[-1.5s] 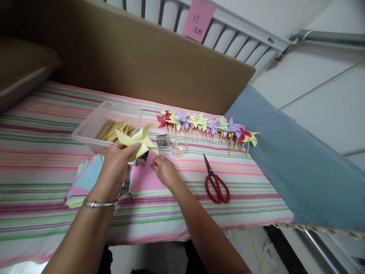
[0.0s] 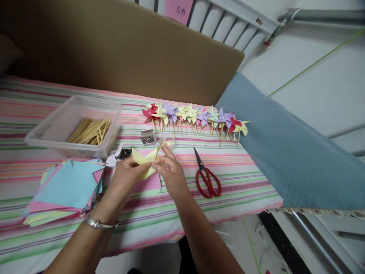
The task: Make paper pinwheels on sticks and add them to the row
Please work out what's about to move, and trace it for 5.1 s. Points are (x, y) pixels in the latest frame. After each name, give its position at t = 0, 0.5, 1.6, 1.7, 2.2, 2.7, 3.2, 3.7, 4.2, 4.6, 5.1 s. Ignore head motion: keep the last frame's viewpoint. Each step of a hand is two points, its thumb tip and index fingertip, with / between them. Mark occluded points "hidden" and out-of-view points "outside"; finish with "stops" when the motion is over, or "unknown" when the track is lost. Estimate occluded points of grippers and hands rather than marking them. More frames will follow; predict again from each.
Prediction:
yellow paper pinwheel: (147, 161) (147, 162) (150, 164) (150, 164) (152, 167) (151, 168) (151, 168) (150, 169) (150, 164) stops
left hand: (154, 163)/(152, 157) (153, 164)/(152, 158) (156, 165)/(154, 160) (155, 165)/(154, 160) (158, 169)/(156, 162) (157, 169)/(155, 163) (158, 168)/(156, 162) (157, 167)/(156, 160) (155, 164)/(154, 159) (152, 163)/(152, 159) (155, 166)/(152, 161)
right hand: (154, 164)/(152, 164) (153, 166)/(151, 166) (154, 166)/(156, 166) (154, 166)/(156, 166) (157, 167)/(159, 167) (156, 167)/(159, 167) (156, 168)/(159, 167) (154, 166)/(158, 166) (154, 167)/(157, 164) (154, 164)/(156, 157) (152, 165)/(153, 165)

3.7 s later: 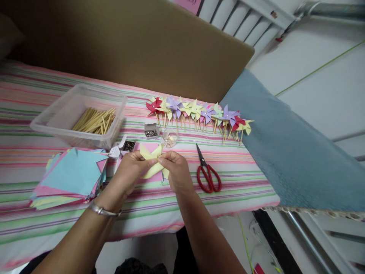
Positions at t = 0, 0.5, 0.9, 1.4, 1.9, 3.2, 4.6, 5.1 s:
yellow paper pinwheel: (154, 161) (154, 157) (155, 155) (155, 156) (155, 158) (150, 147) hidden (150, 162)
left hand: (161, 160)/(159, 153) (158, 157)/(158, 152) (156, 155)/(156, 151) (158, 158)/(155, 154) (158, 160)/(157, 156) (147, 147)/(145, 146) unknown
right hand: (158, 159)/(161, 159) (157, 159)/(161, 157) (158, 157)/(160, 150) (155, 158)/(156, 157) (156, 160)/(158, 158) (153, 160)/(155, 155) unknown

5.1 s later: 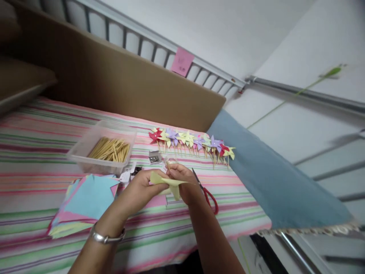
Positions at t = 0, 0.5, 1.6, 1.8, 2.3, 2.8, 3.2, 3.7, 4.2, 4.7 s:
yellow paper pinwheel: (169, 183) (179, 190) (174, 185) (174, 185) (173, 184) (173, 185) (174, 185) (171, 182) (174, 185) (174, 185)
wooden stick: (167, 167) (181, 178) (174, 179) hidden hidden hidden hidden hidden hidden hidden
left hand: (169, 185)/(171, 187) (177, 189)/(181, 188) (170, 185)/(173, 182) (170, 184)/(172, 182) (169, 183)/(172, 182) (168, 184)/(172, 183) (168, 184)/(172, 183) (167, 182)/(169, 181) (168, 183)/(172, 182) (168, 183)/(173, 183)
right hand: (170, 171)/(168, 169) (182, 179)/(180, 179) (176, 178)/(172, 179) (176, 178)/(171, 178) (175, 181)/(170, 180) (175, 183)/(171, 181) (176, 183)/(171, 181) (174, 183)/(171, 185) (175, 182)/(174, 180) (174, 183)/(172, 180)

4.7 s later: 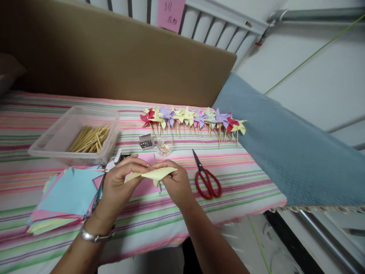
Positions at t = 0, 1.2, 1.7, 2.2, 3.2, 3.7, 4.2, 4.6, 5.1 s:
yellow paper pinwheel: (155, 175) (153, 172) (152, 172) (150, 170) (150, 171) (150, 171) (148, 166) (130, 154) (129, 152)
left hand: (147, 173)/(151, 173) (148, 172)/(149, 173) (147, 171)/(148, 174) (145, 170)/(145, 170) (144, 170)/(145, 172) (146, 169)/(146, 171) (146, 167)/(140, 160) (130, 158)/(124, 152) (127, 155)/(124, 150)
right hand: (156, 172)/(153, 169) (156, 171)/(152, 173) (157, 172)/(152, 173) (156, 171)/(149, 169) (155, 172)/(149, 170) (156, 171)/(149, 171) (153, 170)/(150, 168) (157, 170)/(155, 171) (150, 176)/(151, 178)

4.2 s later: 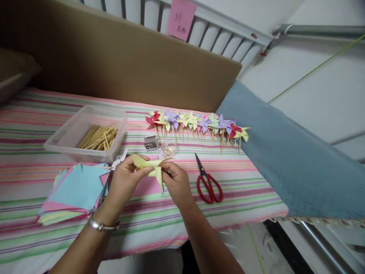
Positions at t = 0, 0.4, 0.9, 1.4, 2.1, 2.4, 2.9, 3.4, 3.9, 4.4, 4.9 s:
yellow paper pinwheel: (154, 166) (138, 154) (137, 152) (150, 143) (146, 147) (143, 155) (143, 155) (142, 153) (140, 144) (132, 148) (146, 156)
wooden stick: hidden (156, 167) (150, 170) (158, 161) (157, 163) (154, 169) (152, 170) (151, 169) (147, 165) (140, 169) (160, 164)
small metal pin: hidden hidden hidden (151, 143) (146, 146) (142, 154) (140, 153) (140, 152) (140, 144) (131, 148) (146, 156)
left hand: (152, 167)/(146, 160) (139, 157)/(132, 151) (136, 155)/(132, 149) (137, 156)/(136, 148) (135, 157)/(128, 140) (137, 162)/(135, 156) (137, 161)/(137, 160) (136, 160)/(134, 156) (143, 158)/(138, 153) (136, 156)/(135, 158) (127, 155)/(127, 148)
right hand: (159, 171)/(155, 168) (162, 171)/(160, 172) (155, 176)/(155, 178) (159, 171)/(161, 174) (162, 173)/(162, 176) (161, 178)/(161, 180) (159, 180)/(158, 181) (158, 179)/(158, 180) (150, 176)/(151, 177) (143, 180)/(144, 182) (169, 169)/(167, 171)

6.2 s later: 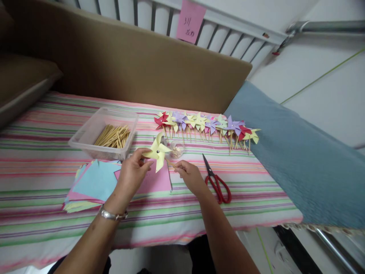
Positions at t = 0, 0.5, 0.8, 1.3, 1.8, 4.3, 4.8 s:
yellow paper pinwheel: (158, 151) (155, 153) (154, 153) (157, 150) (157, 150) (225, 122) (223, 121)
wooden stick: (169, 162) (166, 164) (166, 164) (167, 161) (168, 162) (224, 135) (221, 133)
left hand: (153, 161)/(150, 151) (152, 160)/(153, 159) (152, 160)/(152, 163) (152, 156)/(150, 151) (148, 153)/(149, 150) unknown
right hand: (177, 168)/(175, 170) (175, 171)/(173, 174) (174, 172)/(173, 175) (173, 169)/(173, 171) (173, 168)/(173, 170) (220, 137)/(221, 137) (218, 137)/(219, 137)

